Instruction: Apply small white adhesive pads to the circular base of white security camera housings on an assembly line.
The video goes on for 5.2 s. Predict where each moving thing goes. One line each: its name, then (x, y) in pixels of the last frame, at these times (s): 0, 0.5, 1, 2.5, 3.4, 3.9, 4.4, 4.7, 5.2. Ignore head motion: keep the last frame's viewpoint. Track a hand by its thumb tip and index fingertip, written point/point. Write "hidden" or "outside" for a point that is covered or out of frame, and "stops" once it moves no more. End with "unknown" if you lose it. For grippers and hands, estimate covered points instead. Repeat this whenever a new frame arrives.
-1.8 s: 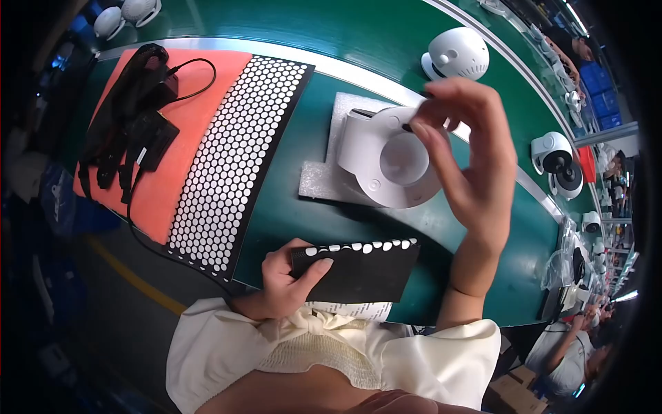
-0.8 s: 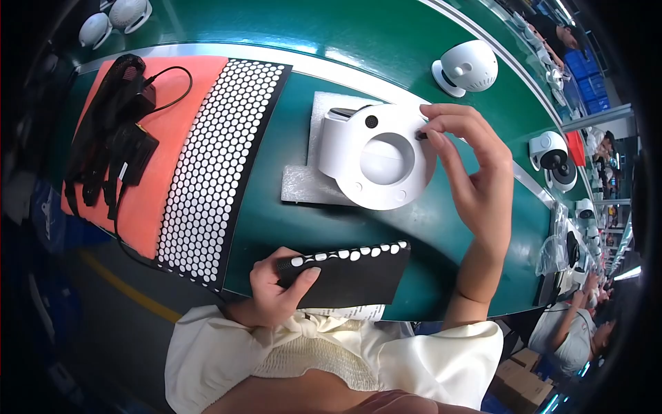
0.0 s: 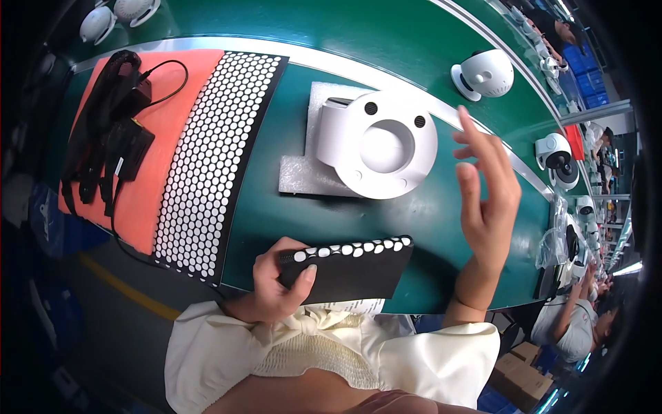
black adhesive pad sheet: (349, 269) (326, 278) (332, 286) (350, 276) (351, 273) (349, 270) (335, 276) (322, 271) (331, 268)
white security camera: (379, 143) (379, 143) (379, 143) (379, 143) (379, 143) (379, 143) (386, 143) (418, 135) (459, 46)
small round black pad: hidden hidden hidden (393, 152) (393, 181) (388, 177) (397, 181) hidden hidden
left hand: (312, 267)/(309, 258) (316, 267)/(310, 266) (316, 274)/(306, 277) (316, 271)/(308, 272) (315, 273)/(304, 271) (312, 271)/(302, 269) (284, 268)/(275, 259) (280, 260)/(282, 246) (290, 254)/(290, 231)
right hand: (452, 168)/(457, 122) (353, 270)/(338, 247) (360, 283)/(355, 273) (400, 165)/(409, 155) (406, 189)/(409, 183) (403, 191)/(414, 184) (389, 131)/(381, 116) (411, 146)/(415, 131) (442, 85)/(446, 81)

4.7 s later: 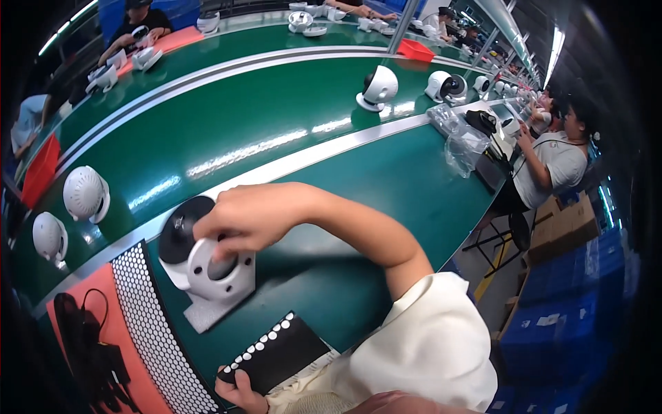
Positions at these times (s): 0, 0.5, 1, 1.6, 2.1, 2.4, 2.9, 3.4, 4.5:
black adhesive pad sheet: (277, 357) (279, 351) (277, 347) (250, 359) (247, 357) (247, 359) (249, 351) (251, 352) (262, 348)
white security camera: (207, 252) (238, 114) (265, 109) (211, 160) stops
white security camera: (87, 194) (87, 194) (87, 194) (87, 194) (87, 194) (87, 194) (87, 194) (145, 151) (196, 260)
left hand: (240, 370)/(238, 360) (240, 363)/(231, 348) (241, 358)/(235, 352) (221, 366)/(224, 367) (227, 362)/(220, 362) (224, 364)/(222, 368) (228, 360)/(222, 363) (227, 360)/(221, 362) (239, 361)/(232, 363)
right hand: (220, 254)/(219, 239) (256, 151)/(257, 145) (263, 169)/(268, 152) (262, 345)/(238, 324) (246, 334)/(247, 327) (242, 333)/(247, 333) (165, 218)/(170, 209) (167, 177)/(178, 168) (264, 274)/(270, 272)

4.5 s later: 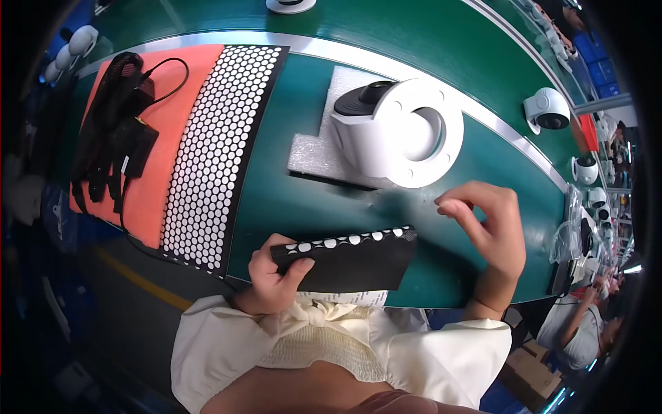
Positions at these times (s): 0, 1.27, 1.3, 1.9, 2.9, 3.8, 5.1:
black adhesive pad sheet: (346, 262) (339, 251) (339, 251) (339, 251) (340, 247) (328, 252) (338, 252)
small round black pad: hidden (390, 73) (390, 73) (432, 97) (421, 96) stops
left hand: (308, 257)/(296, 251) (303, 244)/(292, 239) (303, 244)/(292, 239) (304, 245)/(292, 240) (306, 242)/(293, 238) (306, 245)/(301, 248) (300, 249)/(291, 246)
right hand: (440, 205)/(438, 205) (405, 112)/(405, 77) (402, 110)/(402, 76) (434, 113)/(436, 87) (412, 155)/(419, 109) (354, 239)/(343, 226) (404, 185)/(393, 168)

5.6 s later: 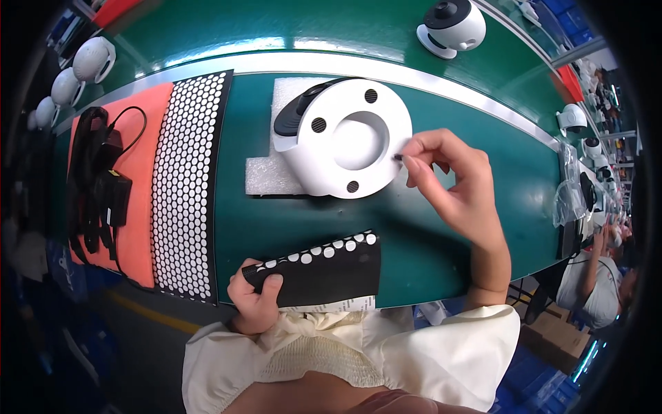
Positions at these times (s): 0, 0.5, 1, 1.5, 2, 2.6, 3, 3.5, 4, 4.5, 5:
black adhesive pad sheet: (319, 272) (319, 274) (312, 275) (298, 262) (303, 265) (302, 260) (306, 261) (313, 267) (322, 266) (321, 264) (321, 260)
white security camera: (344, 137) (344, 137) (344, 137) (360, 161) (418, 4) (449, 21) (453, 40) (466, 43) (481, 48) (487, 48) (502, 57)
left hand: (278, 272)/(269, 272) (273, 278)/(266, 275) (254, 271)/(243, 253) (251, 252)/(236, 232) (259, 256)/(248, 234) (256, 252)/(238, 225) (263, 251)/(248, 225) (273, 255)/(266, 257) (286, 252)/(279, 237) (290, 251)/(286, 234) (295, 248)/(286, 243)
right hand: (411, 167)/(412, 158) (408, 174)/(406, 165) (418, 108)/(398, 57) (366, 177)/(371, 157) (423, 38)/(418, 29) (456, 57)/(455, 47) (442, 79)/(445, 69) (449, 71)/(454, 65) (462, 73)/(470, 75) (463, 70)/(473, 71) (467, 71)/(482, 77)

